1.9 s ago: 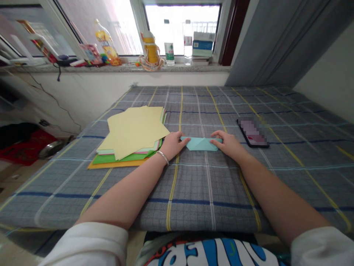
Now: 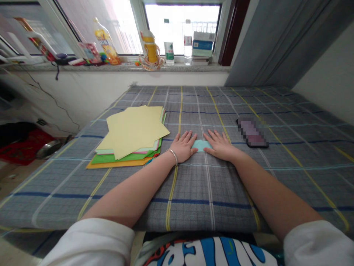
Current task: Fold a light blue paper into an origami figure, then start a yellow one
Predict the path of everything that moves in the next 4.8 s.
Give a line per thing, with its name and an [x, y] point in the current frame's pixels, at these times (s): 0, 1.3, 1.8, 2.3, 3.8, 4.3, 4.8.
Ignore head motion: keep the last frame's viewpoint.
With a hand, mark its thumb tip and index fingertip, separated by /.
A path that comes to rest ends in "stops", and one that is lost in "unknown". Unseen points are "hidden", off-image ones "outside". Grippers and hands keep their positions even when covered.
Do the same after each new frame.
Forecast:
light blue origami paper: [201, 146] [208, 144] [207, 129] [205, 135] [202, 133] [198, 136] [201, 140]
left hand: [197, 149]/[196, 135] [200, 151]/[201, 141] [199, 140]/[195, 140] [203, 144]/[203, 143] [196, 140]/[200, 139] [197, 145]/[196, 127] [191, 145]/[190, 137]
right hand: [204, 149]/[204, 134] [225, 132]/[218, 134] [212, 144]/[207, 128] [211, 142]/[206, 140] [213, 140]/[208, 138] [207, 145]/[205, 146] [211, 145]/[213, 141]

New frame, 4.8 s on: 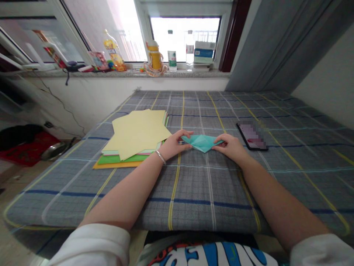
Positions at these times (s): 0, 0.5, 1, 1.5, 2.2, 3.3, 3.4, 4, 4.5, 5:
light blue origami paper: [202, 143] [202, 143] [203, 142] [202, 139] [233, 116] stops
left hand: [193, 147]/[191, 139] [188, 146]/[189, 145] [186, 141]/[187, 143] [182, 136]/[184, 123] [186, 145]/[187, 147] [186, 145]/[187, 145] [185, 144]/[187, 144] [168, 139]/[164, 134] [168, 137]/[163, 136] [165, 137]/[164, 138]
right hand: [211, 147]/[214, 144] [216, 149]/[216, 149] [219, 146]/[220, 147] [219, 145]/[219, 145] [236, 123]/[237, 124] [230, 126]/[235, 116] [225, 130]/[227, 122] [211, 146]/[211, 141] stops

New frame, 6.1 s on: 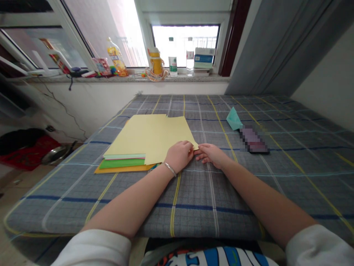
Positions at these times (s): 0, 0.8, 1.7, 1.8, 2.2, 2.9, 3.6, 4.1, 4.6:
pale yellow paper sheet: [168, 138] [167, 138] [191, 135] [200, 137] [211, 139] [211, 138] [210, 136] [211, 139] [210, 144]
pale yellow paper sheet: hidden hidden [157, 138] [161, 138] [167, 136] [151, 136] stops
left hand: [192, 151]/[192, 151] [190, 148]/[188, 149] [200, 157]/[198, 154] [198, 157]/[196, 151] [187, 158]/[190, 141] [175, 146]/[175, 146] [170, 151]/[172, 143] [188, 162]/[202, 153] [193, 151]/[192, 156]
right hand: [198, 147]/[194, 149] [193, 149]/[192, 144] [214, 146]/[214, 146] [224, 147]/[223, 147] [234, 152]/[234, 154] [208, 169]/[204, 150] [214, 157]/[210, 159] [212, 158]/[211, 160] [228, 152]/[228, 148]

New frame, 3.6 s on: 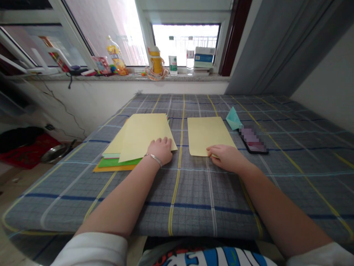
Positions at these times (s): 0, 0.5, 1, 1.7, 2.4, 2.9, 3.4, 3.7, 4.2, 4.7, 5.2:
pale yellow paper sheet: [209, 135] [210, 138] [209, 143] [206, 151] [207, 150] [208, 155] stops
left hand: [169, 151]/[171, 142] [187, 162]/[201, 153] [192, 151]/[191, 155] [186, 145]/[182, 149] [184, 144]/[181, 148] [185, 147]/[183, 148] [185, 144]/[184, 138] [187, 145]/[186, 139] [187, 145]/[187, 142] [187, 145]/[189, 140] [187, 141]/[188, 139]
right hand: [212, 157]/[209, 158] [211, 158]/[210, 160] [227, 151]/[227, 148] [222, 147]/[222, 147] [223, 148]/[222, 150] [223, 150]/[226, 151] [222, 145]/[223, 143] [221, 145]/[223, 140] [220, 145]/[221, 141] [221, 144]/[222, 140] [223, 142]/[222, 139]

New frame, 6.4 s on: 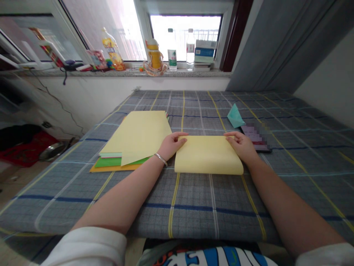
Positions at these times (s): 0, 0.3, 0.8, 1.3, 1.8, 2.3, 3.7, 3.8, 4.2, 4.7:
pale yellow paper sheet: [207, 154] [208, 154] [208, 154] [207, 153] [205, 147] [205, 147] [207, 148] stops
left hand: [187, 140]/[188, 136] [188, 141]/[188, 137] [187, 141]/[188, 138] [186, 139]/[188, 137] [186, 135]/[188, 134] [185, 136]/[191, 132] [205, 150]/[200, 140] [205, 150]/[198, 139] [202, 151]/[201, 139] [211, 158]/[207, 142]

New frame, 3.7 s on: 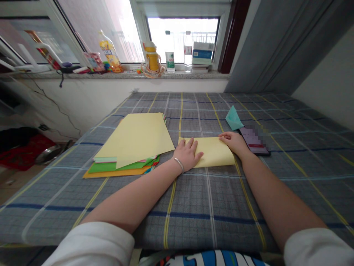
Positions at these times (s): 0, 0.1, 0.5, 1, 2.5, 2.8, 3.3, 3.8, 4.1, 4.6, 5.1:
pale yellow paper sheet: [206, 151] [206, 152] [206, 152] [206, 152] [205, 152] [206, 153] [204, 153] [202, 153] [203, 152] [201, 147] [201, 145]
left hand: [203, 153]/[198, 142] [203, 154]/[196, 142] [200, 155]/[199, 142] [209, 162]/[205, 145] [214, 168]/[207, 145] [208, 171]/[202, 145] [189, 171]/[189, 145] [178, 170]/[185, 149] [190, 170]/[198, 156] [201, 162]/[198, 161] [202, 158]/[198, 158]
right hand: [220, 138]/[219, 137] [220, 139]/[219, 138] [220, 138]/[219, 137] [220, 138]/[219, 137] [214, 170]/[218, 163] [219, 171]/[223, 163] [230, 171]/[236, 164] [235, 170]/[237, 161] [219, 170]/[216, 163] [208, 160]/[208, 162] [209, 158]/[209, 160]

